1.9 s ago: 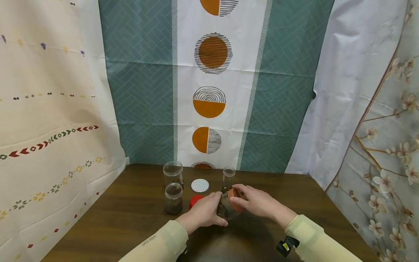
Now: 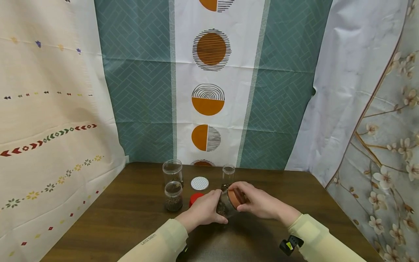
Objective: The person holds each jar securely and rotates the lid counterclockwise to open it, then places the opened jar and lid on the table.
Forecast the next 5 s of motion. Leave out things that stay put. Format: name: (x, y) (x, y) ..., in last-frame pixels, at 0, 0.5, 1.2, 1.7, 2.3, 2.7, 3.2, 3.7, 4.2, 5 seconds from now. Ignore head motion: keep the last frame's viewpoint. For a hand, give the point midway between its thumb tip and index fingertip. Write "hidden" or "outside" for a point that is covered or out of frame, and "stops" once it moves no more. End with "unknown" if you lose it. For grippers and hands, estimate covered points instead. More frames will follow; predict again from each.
right hand: (231, 199) (229, 198) (230, 192) (230, 194) (230, 197) (231, 199) (229, 196) (231, 190) stops

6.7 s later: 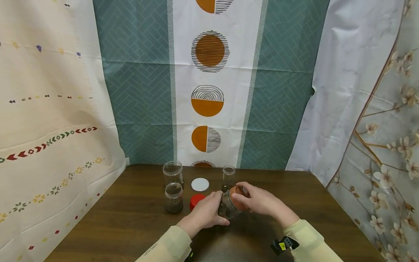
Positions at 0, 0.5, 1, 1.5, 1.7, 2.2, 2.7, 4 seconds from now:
orange-brown lid: (237, 197) (237, 197) (237, 198) (238, 199) (239, 198) (242, 195) (253, 194) (252, 206)
left hand: (224, 210) (225, 210) (225, 210) (225, 211) (224, 210) (224, 207) (225, 205) (229, 201)
right hand: (232, 190) (232, 194) (232, 198) (233, 201) (234, 200) (238, 196) (248, 195) (248, 208)

